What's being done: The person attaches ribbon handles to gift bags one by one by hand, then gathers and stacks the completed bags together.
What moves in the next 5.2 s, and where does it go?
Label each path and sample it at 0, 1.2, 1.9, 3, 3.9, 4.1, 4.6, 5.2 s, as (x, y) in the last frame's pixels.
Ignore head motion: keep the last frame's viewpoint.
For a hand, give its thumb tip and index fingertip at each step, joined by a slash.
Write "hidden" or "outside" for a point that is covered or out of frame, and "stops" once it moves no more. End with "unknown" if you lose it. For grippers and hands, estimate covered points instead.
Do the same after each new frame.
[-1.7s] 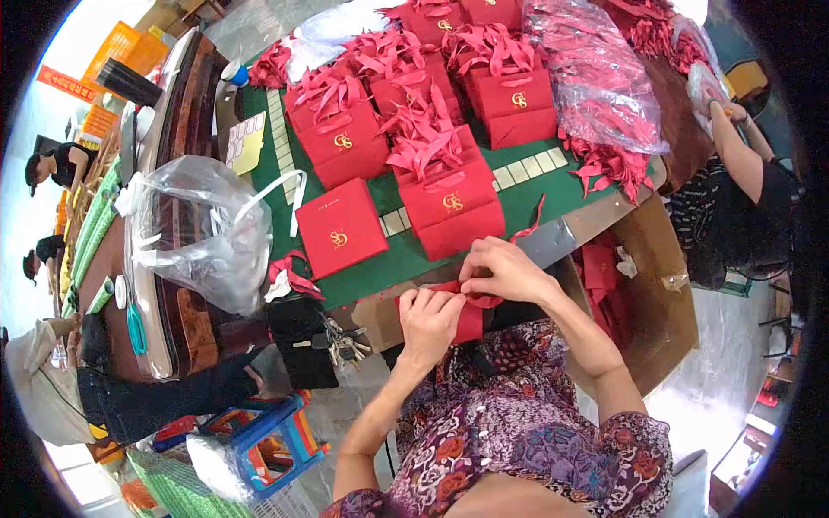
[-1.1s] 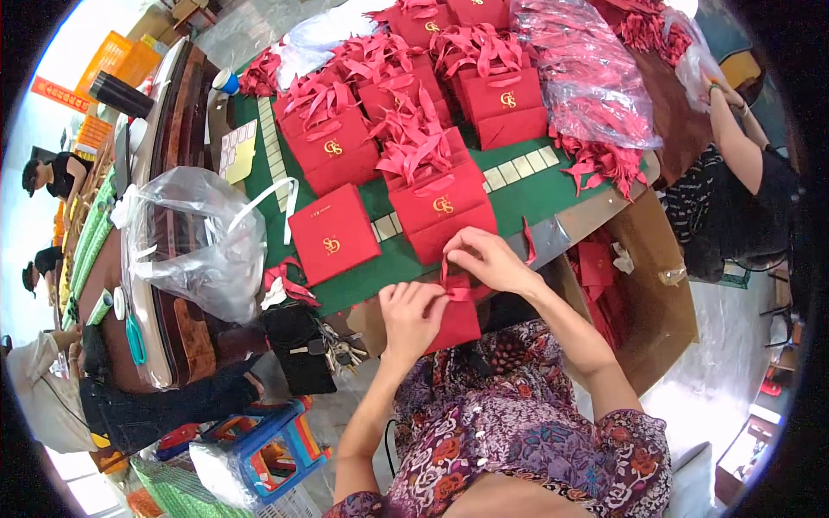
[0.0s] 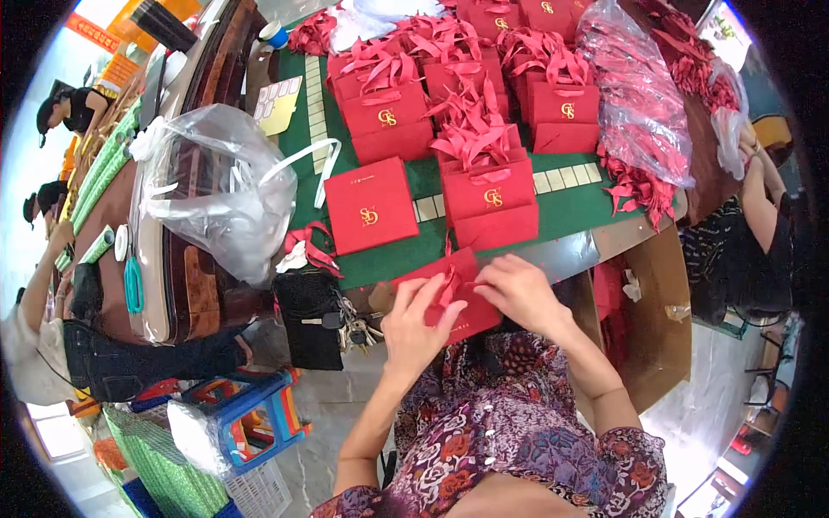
red paper gift bag with gold logo: (451, 300) (446, 305) (462, 299) (473, 314) (485, 326) (485, 324) (492, 312) (501, 347)
red ribbon handle: (452, 284) (432, 288) (432, 296) (472, 316) (477, 315) (477, 314) (489, 270) (509, 256)
left hand: (453, 297)/(438, 272) (418, 296)/(411, 279) (417, 295)/(422, 289) (456, 308)/(464, 301) (469, 277)/(458, 274) (469, 277)/(461, 274) (473, 286)/(463, 261) (478, 353)/(476, 309)
right hand: (482, 292)/(487, 282) (436, 293)/(440, 287) (433, 299)/(442, 295) (467, 294)/(471, 286) (492, 268)/(504, 265) (491, 268)/(498, 265) (500, 258)/(496, 256) (509, 238)/(505, 237)

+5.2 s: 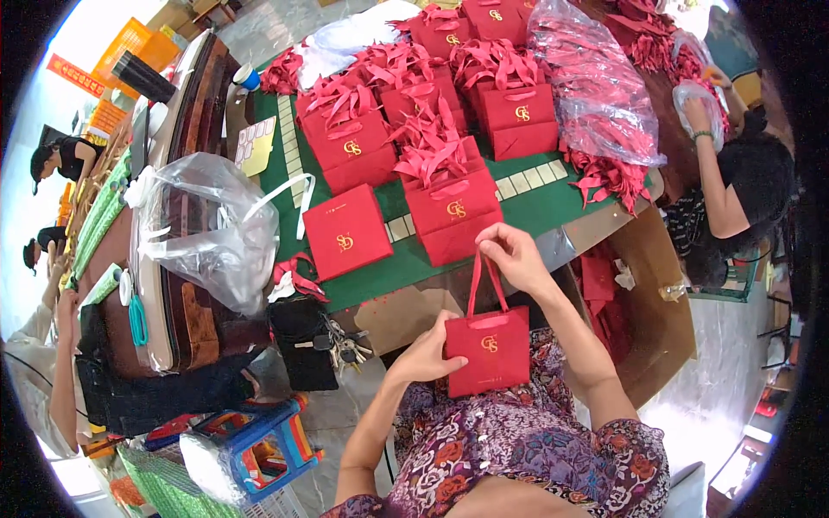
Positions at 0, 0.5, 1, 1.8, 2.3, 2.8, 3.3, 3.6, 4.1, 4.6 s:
red paper gift bag with gold logo: (487, 351) (433, 326) (437, 295) (456, 307) (463, 314) (463, 316) (460, 320) (460, 318) (465, 318) (458, 307)
red ribbon handle: (483, 263) (450, 254) (434, 250) (451, 250) (450, 256) (451, 261) (450, 260) (452, 257) (471, 268) (431, 269)
red ribbon handle: hidden hidden (571, 195) (542, 203) (534, 233) (535, 231) (532, 234) (534, 234) (537, 234) (464, 256)
left hand: (466, 360)/(459, 318) (408, 335)/(397, 308) (448, 309)/(451, 276) (459, 299)/(449, 266) (461, 303)/(447, 283) (451, 302)/(453, 290) (461, 297)/(455, 289) (466, 299)/(458, 291) (472, 312)/(473, 307) (460, 292)/(450, 290)
right hand: (481, 245)/(477, 245) (521, 218)/(518, 211) (545, 232)/(550, 211) (514, 247)/(516, 240) (468, 299)/(474, 293) (469, 296)/(478, 291) (472, 300)/(472, 289) (476, 296)/(476, 285) (480, 297)/(484, 292) (469, 269)/(469, 264)

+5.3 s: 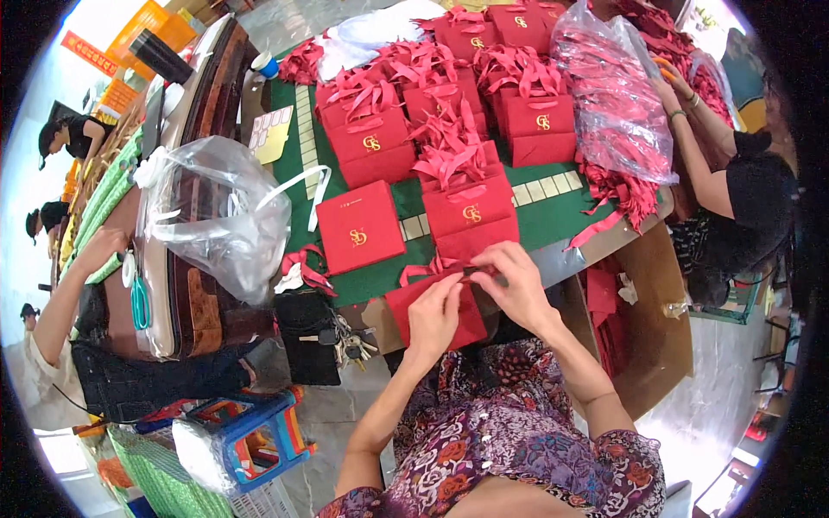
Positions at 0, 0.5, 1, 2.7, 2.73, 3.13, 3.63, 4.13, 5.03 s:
red paper gift bag with gold logo: (437, 312) (429, 319) (427, 321) (450, 319) (450, 319) (450, 321) (448, 323) (444, 330) (450, 327)
red ribbon handle: (420, 269) (419, 277) (421, 277) (432, 278) (432, 278) (436, 278) (438, 277) (436, 280) (424, 271)
red ribbon handle: (466, 269) (461, 257) (428, 306) (426, 310) (426, 310) (426, 313) (429, 315) (455, 330) (445, 336)
left hand: (458, 287)/(457, 274) (460, 316)/(462, 305) (409, 315)/(399, 295) (416, 312)/(413, 308) (415, 312)/(413, 308) (418, 311)/(417, 307) (425, 313)/(422, 308) (436, 321)/(431, 317) (428, 289)/(415, 293)
right hand: (477, 277)/(482, 267) (463, 251)/(450, 257) (432, 308)/(433, 304) (431, 313)/(442, 314) (431, 315)/(442, 315) (429, 318)/(442, 317) (431, 319)/(442, 313) (437, 308)/(443, 304) (449, 280)/(462, 273)

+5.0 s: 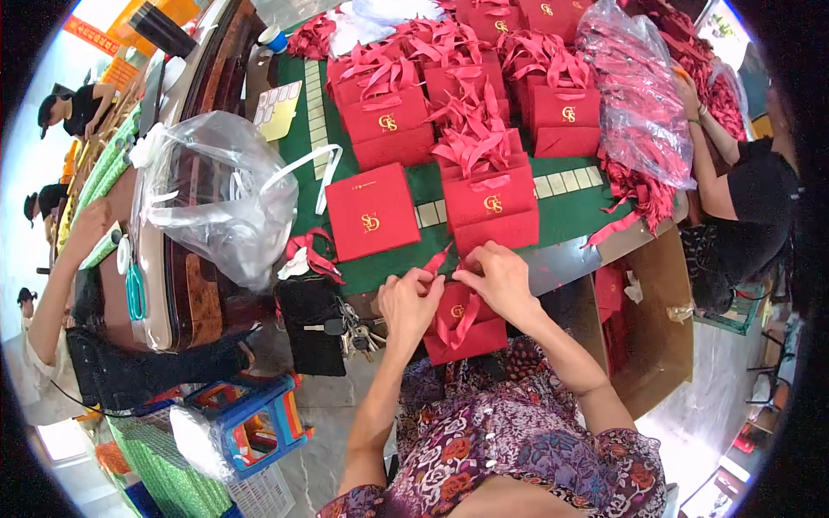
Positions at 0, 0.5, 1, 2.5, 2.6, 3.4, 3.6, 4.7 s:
red paper gift bag with gold logo: (464, 321) (467, 317) (475, 316) (500, 201) stops
red paper gift bag with gold logo: (372, 211) (372, 211) (372, 211) (372, 211) (370, 210) (396, 281) (428, 292) (447, 303)
red ribbon handle: (437, 260) (440, 256) (455, 253) hidden hidden hidden hidden hidden
red ribbon handle: (457, 330) (460, 325) (481, 244) (505, 176) stops
red ribbon handle: (611, 229) (611, 229) (611, 229) (611, 229) (611, 229) (611, 229) (612, 221) (557, 273)
left hand: (439, 279)/(426, 283) (454, 284)/(450, 280) (442, 315)/(428, 277) (440, 209)/(401, 180) (391, 191)/(364, 167) (381, 247)/(364, 239) (420, 258)/(408, 253) (463, 286)/(453, 258)
right hand: (462, 271)/(476, 264) (465, 278)/(464, 273) (491, 215)/(489, 216) (501, 242)/(536, 193) (501, 245)/(539, 195) (577, 243)/(583, 217) (583, 245)/(587, 234) (488, 289)/(495, 283)

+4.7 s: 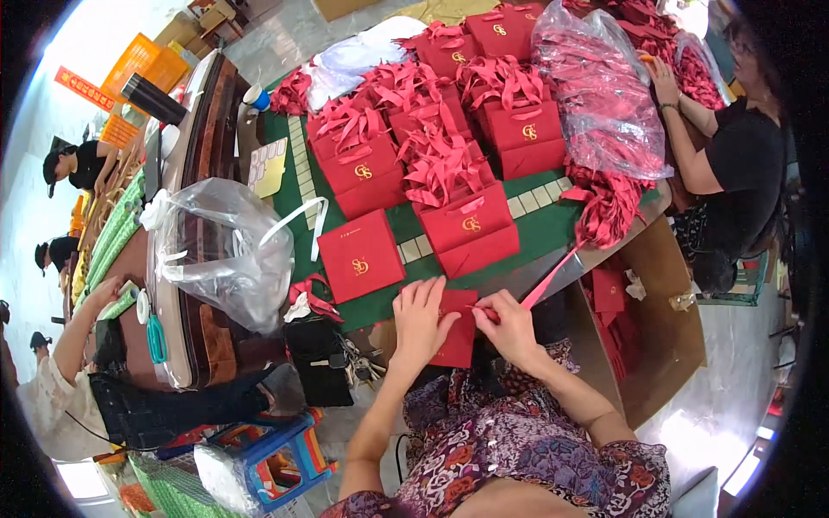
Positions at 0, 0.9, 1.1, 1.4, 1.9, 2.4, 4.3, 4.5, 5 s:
red paper gift bag with gold logo: (440, 328) (458, 337) (461, 336) (466, 335) (453, 333) (441, 334) (439, 341) (442, 341) (453, 340)
red ribbon handle: (541, 286) (541, 278) (536, 280) (546, 268) (510, 306) (472, 305) (452, 309) (451, 310) (447, 325)
left hand: (454, 310)/(441, 286) (451, 314)/(452, 308) (455, 311)/(452, 305) (460, 312)/(454, 305) (455, 320)/(463, 314) (442, 305)/(436, 302) (421, 329)/(412, 314) (420, 328)/(414, 319) (419, 323)/(417, 320)
right hand: (477, 311)/(483, 304) (462, 312)/(469, 312) (465, 315)/(467, 307) (477, 301)/(476, 292) (460, 310)/(457, 306) (489, 310)/(495, 305) (438, 327)/(440, 320) (434, 326)/(435, 319) (436, 332)/(439, 326)

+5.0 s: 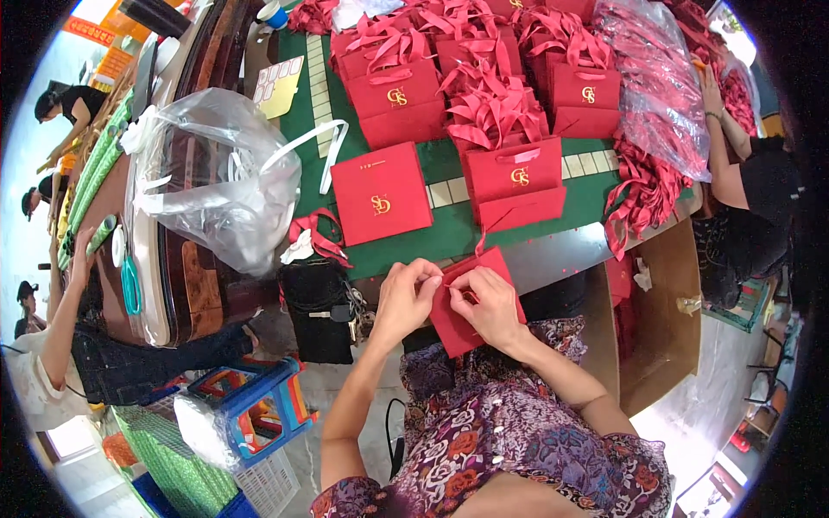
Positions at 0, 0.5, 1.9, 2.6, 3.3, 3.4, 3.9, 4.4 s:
red paper gift bag with gold logo: (473, 303) (477, 295) (477, 296) (475, 307) (477, 307) (478, 308) (484, 308) (487, 283)
red ribbon handle: (465, 285) (459, 289) (461, 280) (480, 314) (467, 320) (468, 321) (476, 323) (489, 261)
left hand: (437, 280)/(435, 275) (434, 279)/(431, 276) (449, 287)/(446, 273) (458, 296)/(462, 290) (455, 263)/(447, 260) (459, 264)/(450, 261) (479, 273)/(469, 265) (473, 284)/(457, 241)
right hand: (455, 292)/(461, 286) (452, 290)/(460, 287) (467, 284)/(469, 276) (462, 281)/(470, 276) (499, 253)/(512, 249) (490, 258)/(502, 249) (486, 267)/(478, 256) (511, 243)/(509, 243)

